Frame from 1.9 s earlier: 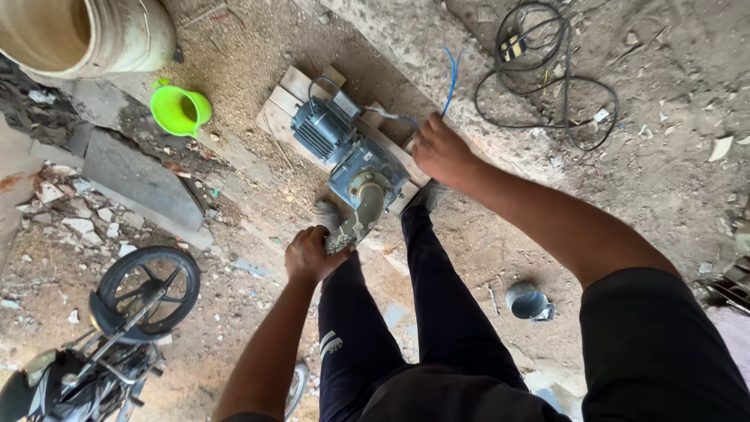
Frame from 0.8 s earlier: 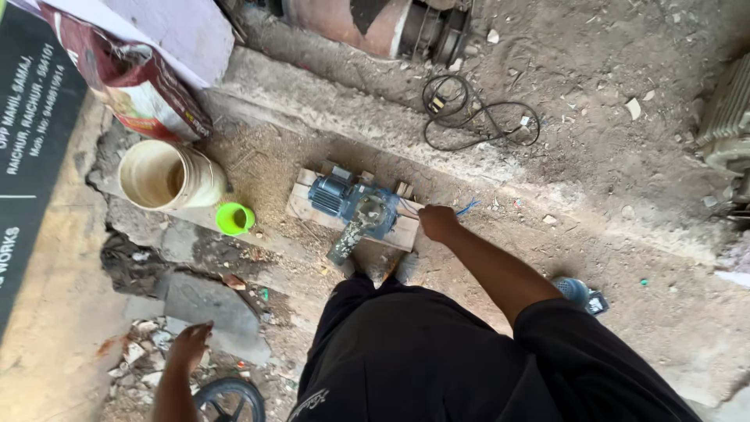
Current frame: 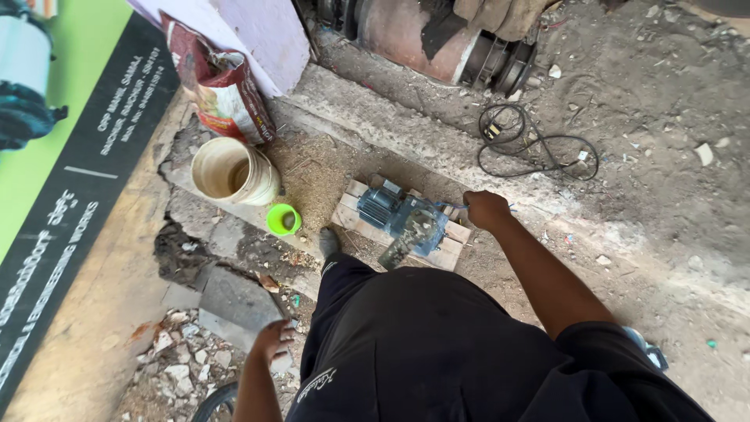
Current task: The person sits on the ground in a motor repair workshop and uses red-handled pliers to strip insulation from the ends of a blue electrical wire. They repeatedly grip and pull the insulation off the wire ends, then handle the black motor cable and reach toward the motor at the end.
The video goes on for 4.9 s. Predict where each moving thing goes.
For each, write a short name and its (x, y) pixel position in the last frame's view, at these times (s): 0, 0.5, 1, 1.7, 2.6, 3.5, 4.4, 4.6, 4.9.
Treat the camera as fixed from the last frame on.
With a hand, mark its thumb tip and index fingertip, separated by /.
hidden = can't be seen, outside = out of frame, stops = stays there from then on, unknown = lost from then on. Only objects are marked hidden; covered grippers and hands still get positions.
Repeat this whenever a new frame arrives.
blue electrical wire: (457, 207) (431, 210) hidden hidden hidden (404, 182) (396, 175) (402, 177) (398, 167)
left hand: (292, 309)/(296, 309) (224, 210)/(230, 218) (244, 218)/(242, 226) (279, 100)/(280, 106) (261, 65)/(261, 61) outside (419, 130)/(420, 139) (430, 132)/(427, 136) (419, 111)/(422, 121)
right hand: (471, 208)/(465, 203) (399, 189)/(393, 180) (433, 212)/(431, 201) (414, 191)/(414, 180) (403, 197)/(411, 203) (427, 109)/(427, 118) (437, 129)/(434, 126) (439, 129)/(438, 128) (436, 107)/(437, 114)

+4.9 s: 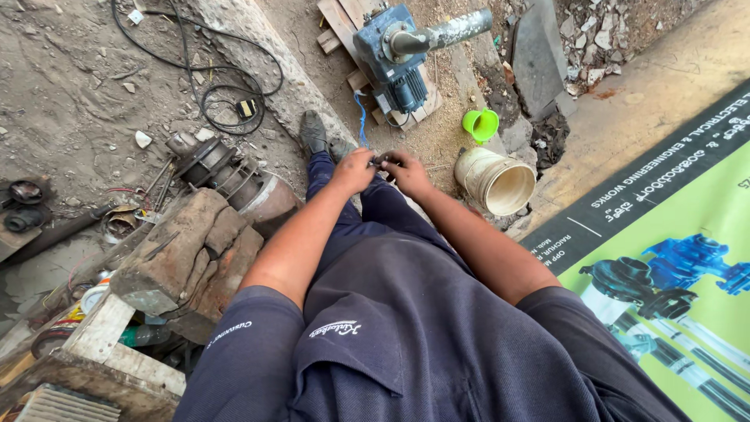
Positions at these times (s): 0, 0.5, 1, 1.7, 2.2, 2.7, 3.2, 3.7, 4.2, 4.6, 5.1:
blue electrical wire: (362, 122) (320, 122) (325, 110) (277, 115) (277, 115) (277, 115) (277, 115) (277, 115) (277, 115) hidden hidden
left hand: (384, 163)/(384, 152) (302, 121)/(310, 119) (306, 117)/(310, 114) (258, 203)/(246, 203) (280, 308)/(277, 308) (237, 410)/(249, 413) (240, 410)/(254, 409) (253, 411)/(266, 410) (246, 303)/(251, 311) (38, 167)/(55, 175) outside
right hand: (376, 158)/(372, 152) (415, 210)/(418, 204) (418, 202)/(420, 195) (450, 200)/(451, 193) (385, 179)/(383, 167) (291, 210)/(277, 202) (259, 354)/(235, 355) (287, 348)/(262, 348) (260, 109)/(253, 91) (182, 65)/(179, 48) outside

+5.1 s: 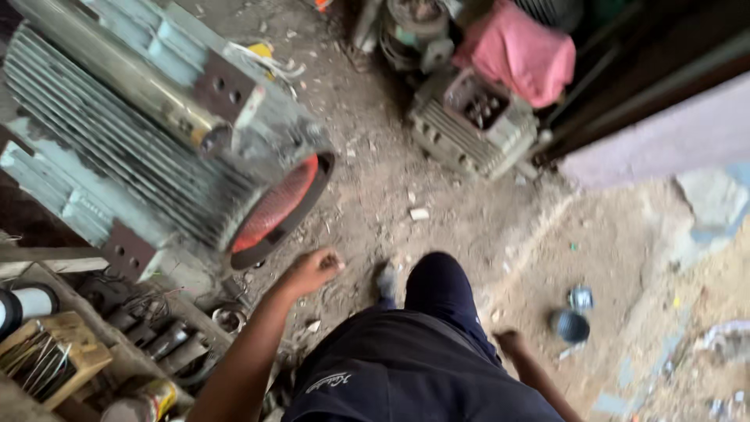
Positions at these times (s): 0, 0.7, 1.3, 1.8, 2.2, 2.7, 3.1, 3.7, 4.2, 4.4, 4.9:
left hand: (345, 265)/(339, 260) (230, 49)/(207, 39) (174, 72)/(141, 82) (101, 64)/(102, 104) outside outside outside outside outside outside outside
right hand: (479, 317)/(486, 323) outside outside outside outside outside outside outside outside outside outside

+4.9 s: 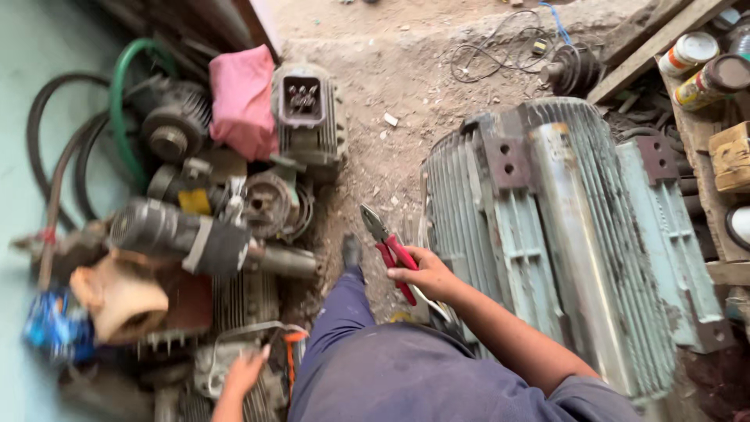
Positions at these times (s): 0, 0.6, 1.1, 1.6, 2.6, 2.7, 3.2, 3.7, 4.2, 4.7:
red-handled pliers: (389, 250) (408, 77) outside outside outside outside outside outside (586, 25) (582, 33)
left hand: (276, 338)/(270, 338) (297, 145)/(298, 156) (347, 47)/(338, 65) outside outside outside outside outside (556, 3)/(553, 7) outside/(535, 7)
right hand: (391, 275)/(392, 263) (411, 135)/(408, 137) (486, 47)/(482, 52) outside outside outside (561, 0)/(561, 10) (583, 22)/(588, 27) (566, 55)/(569, 59) (568, 62)/(569, 67)

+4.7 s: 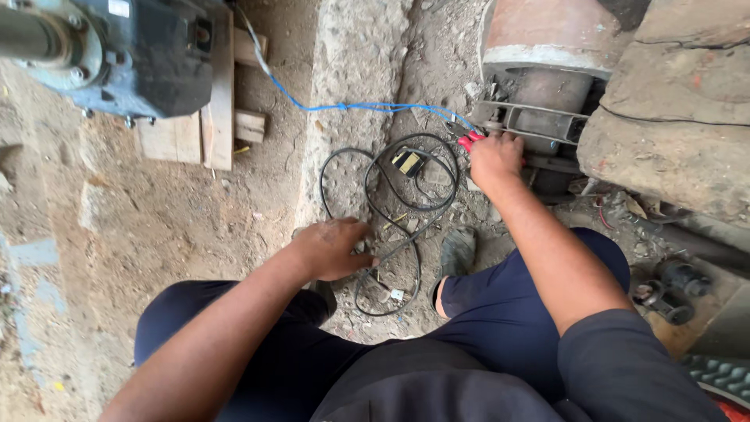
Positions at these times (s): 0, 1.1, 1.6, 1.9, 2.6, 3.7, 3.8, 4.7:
blue electrical wire: (373, 107) (373, 140) (340, 194) (367, 206) (290, 102) (306, 119) (309, 119) (307, 129)
red-handled pliers: (466, 138) (450, 69) (391, 115) (396, 121) (354, 120) (350, 129) (351, 129) (358, 133)
left hand: (375, 261)/(368, 237) (376, 149)/(374, 142) (342, 205)/(338, 199) (374, 215)/(358, 215) (296, 110)/(292, 96) (313, 121)/(307, 117) stops
right hand: (482, 155)/(486, 150) (440, 119)/(443, 103) (391, 174)/(384, 154) (385, 177)/(389, 167) (367, 164)/(349, 137) (350, 178)/(348, 142) (350, 176)/(347, 141) (356, 175)/(358, 146)

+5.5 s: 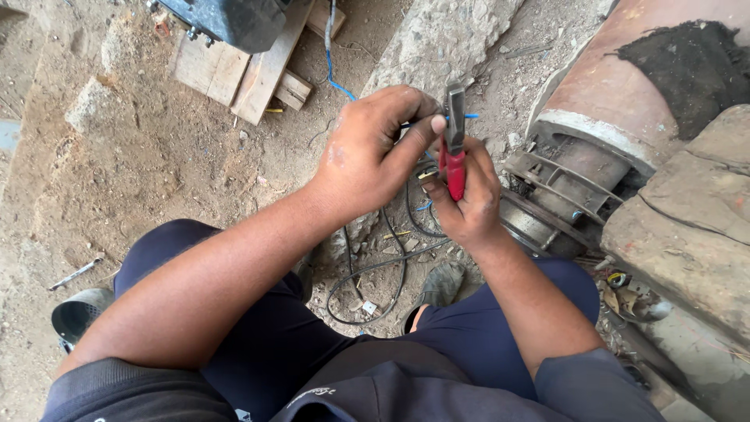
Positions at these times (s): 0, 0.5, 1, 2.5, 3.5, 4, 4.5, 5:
blue electrical wire: (410, 123) (416, 128) (421, 132) (417, 140) (406, 137) (405, 145) (407, 145) (407, 138)
red-handled pliers: (454, 147) (457, 153) (462, 154) (467, 153) (455, 156) (458, 162) (458, 162) (451, 162)
left hand: (435, 123)/(423, 124) (441, 130)/(423, 142) (444, 135)/(432, 148) (440, 146)/(420, 136) (423, 161)/(417, 143) (429, 148)/(416, 143) (429, 152)/(413, 144) (421, 156)/(407, 147)
right hand: (422, 178)/(439, 149) (424, 181)/(445, 160) (433, 193)/(442, 170) (437, 197)/(449, 179) (429, 207)/(438, 185) (429, 209)/(442, 189) (431, 209)/(444, 193) (430, 212)/(442, 201)

